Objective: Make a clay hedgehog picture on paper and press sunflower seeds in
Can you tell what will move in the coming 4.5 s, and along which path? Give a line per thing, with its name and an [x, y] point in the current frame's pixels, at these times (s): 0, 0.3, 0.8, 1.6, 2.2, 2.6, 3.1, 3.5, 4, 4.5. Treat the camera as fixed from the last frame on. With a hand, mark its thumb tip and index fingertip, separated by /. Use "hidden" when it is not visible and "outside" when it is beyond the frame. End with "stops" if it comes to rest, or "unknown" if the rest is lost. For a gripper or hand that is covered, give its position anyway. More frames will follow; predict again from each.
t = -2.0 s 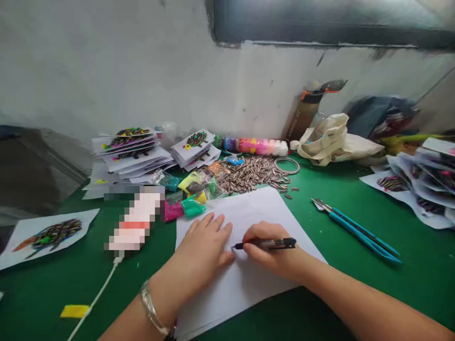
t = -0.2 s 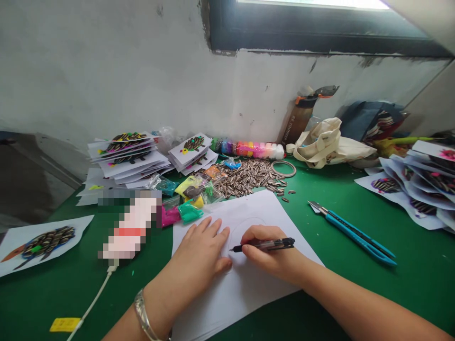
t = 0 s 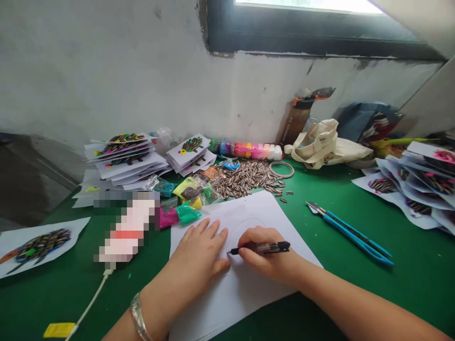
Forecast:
black pen: [261, 248] [260, 248] [269, 234] [264, 239] [265, 238] [266, 237] [300, 209] [303, 221] [297, 227] [298, 228]
small white paper with outline drawing: [235, 231] [235, 231] [235, 231] [235, 231] [235, 231] [235, 231] [235, 231] [235, 231] [235, 231] [246, 241]
right hand: [244, 251]/[241, 256] [242, 251]/[240, 255] [254, 237]/[251, 243] [247, 239]/[243, 243] [249, 240]/[244, 243] [251, 239]/[247, 244] [282, 203]/[276, 193] [311, 220]/[281, 208] [306, 225]/[283, 225] [301, 221]/[281, 217]

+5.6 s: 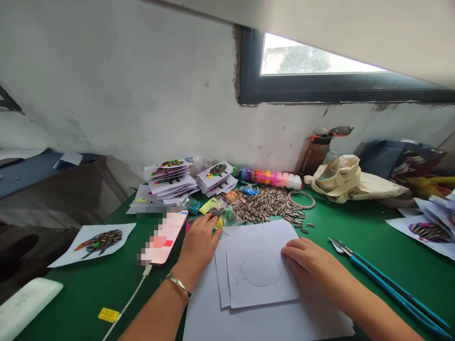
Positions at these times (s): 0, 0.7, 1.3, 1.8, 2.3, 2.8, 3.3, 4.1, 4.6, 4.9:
small clear plastic bag for yellow clay: [210, 206] [211, 204] [227, 206] [264, 235] [265, 243] [267, 248] [270, 255] [275, 264] stops
lump of yellow clay: hidden hidden [227, 208] [264, 238] [265, 242] [267, 245] [271, 248] [274, 254] stops
left hand: [219, 228]/[218, 217] [213, 205]/[209, 199] [223, 199]/[222, 196] [267, 245]/[267, 256] [269, 249]/[270, 254] [272, 253]/[269, 265] [275, 255]/[278, 258] [274, 260]/[259, 274] [271, 256]/[263, 271] [273, 258]/[266, 275]

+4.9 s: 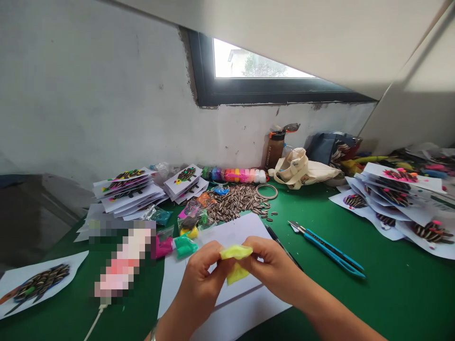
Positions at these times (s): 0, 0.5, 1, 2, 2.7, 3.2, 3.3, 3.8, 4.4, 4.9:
small clear plastic bag for yellow clay: [236, 262] [240, 269] [238, 267] [235, 262] [235, 263] [236, 261] [235, 263] [235, 272] [235, 274] [229, 267]
left hand: [234, 256]/[229, 274] [239, 262]/[228, 282] [236, 259]/[227, 279] [236, 258]/[234, 267] [234, 256]/[229, 272] [229, 253]/[232, 257] [227, 250]/[229, 257] [232, 256]/[221, 270] [231, 257]/[222, 270] [225, 249]/[225, 261]
right hand: [238, 258]/[238, 268] [242, 263]/[248, 274] [242, 261]/[244, 270] [238, 252]/[239, 259] [238, 255]/[242, 263] [239, 256]/[243, 260] [237, 256]/[242, 260] [235, 261]/[238, 264] [237, 261]/[240, 266] [235, 263]/[237, 268]

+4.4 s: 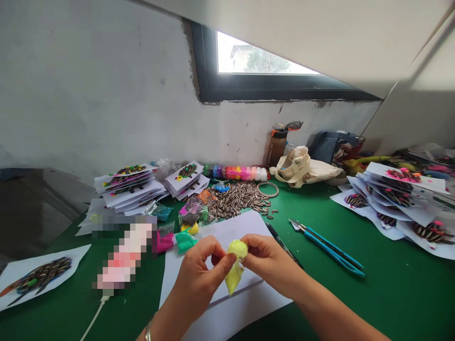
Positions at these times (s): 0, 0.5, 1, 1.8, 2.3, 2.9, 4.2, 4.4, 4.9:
small clear plastic bag for yellow clay: [235, 270] [229, 263] [226, 268] [228, 260] [228, 260] [229, 260] [225, 268] [231, 275] [233, 262]
lump of yellow clay: [237, 249] [236, 252] [232, 252] [233, 242] [232, 241] [233, 242] [236, 255] [242, 267] [243, 264]
left hand: [232, 253]/[223, 266] [226, 245]/[225, 256] [224, 240]/[223, 248] [233, 245]/[233, 253] [232, 245]/[233, 252] [234, 246]/[237, 246] [229, 241]/[225, 262] [236, 247]/[229, 269] [242, 258]/[234, 254]
right hand: [238, 257]/[241, 262] [236, 259]/[237, 264] [233, 260]/[234, 266] [244, 250]/[238, 244] [244, 249]/[239, 244] [242, 253]/[242, 252] [240, 244]/[234, 244] [238, 248]/[236, 261] [241, 246]/[243, 260]

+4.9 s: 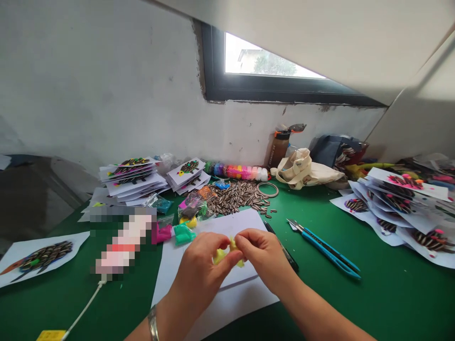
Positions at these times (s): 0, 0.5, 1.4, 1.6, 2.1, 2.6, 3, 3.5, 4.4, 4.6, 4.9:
lump of yellow clay: [237, 256] [233, 257] [236, 251] [231, 252] [231, 253] [228, 247] [229, 247] [231, 250] stops
left hand: [237, 249]/[230, 246] [233, 244]/[235, 259] [222, 231]/[225, 227] [225, 234]/[224, 246] [221, 235]/[223, 247] [221, 233]/[223, 244] stops
right hand: [237, 238]/[238, 253] [238, 242]/[240, 256] [239, 236]/[240, 249] [237, 237]/[236, 242] [235, 247]/[237, 247] [232, 239]/[226, 238] [223, 253]/[227, 244] [226, 257]/[232, 246] [228, 260]/[223, 253] [226, 259]/[233, 249] [226, 262]/[223, 254]

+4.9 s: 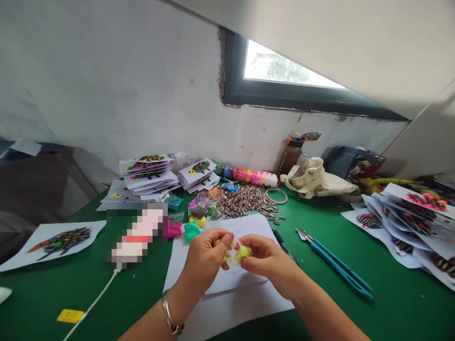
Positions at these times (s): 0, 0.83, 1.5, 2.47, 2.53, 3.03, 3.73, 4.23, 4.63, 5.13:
black pen: [284, 246] [284, 246] [284, 246] [284, 246] [284, 246] [284, 246] [284, 246] [284, 246] [280, 231] [272, 251]
small clear plastic bag for yellow clay: [235, 254] [231, 246] [203, 206] [197, 204] stops
lump of yellow clay: [244, 253] [255, 241] [266, 240] hidden hidden hidden hidden [222, 221] [218, 233] [221, 237]
left hand: [236, 234]/[235, 243] [232, 230]/[231, 235] [202, 200]/[199, 198] [214, 209]/[241, 203] [209, 209]/[237, 204] [208, 206]/[230, 200] [210, 203]/[228, 199] [222, 213]/[228, 212] [219, 226]/[223, 223] [225, 230]/[228, 229]
right hand: [239, 263]/[236, 255] [247, 244]/[249, 236] [258, 225]/[256, 220] [226, 218]/[234, 195] [218, 230]/[227, 200] [199, 249]/[207, 208] [207, 233]/[212, 200] [271, 214]/[267, 209] [284, 241]/[271, 224] [255, 249]/[249, 258]

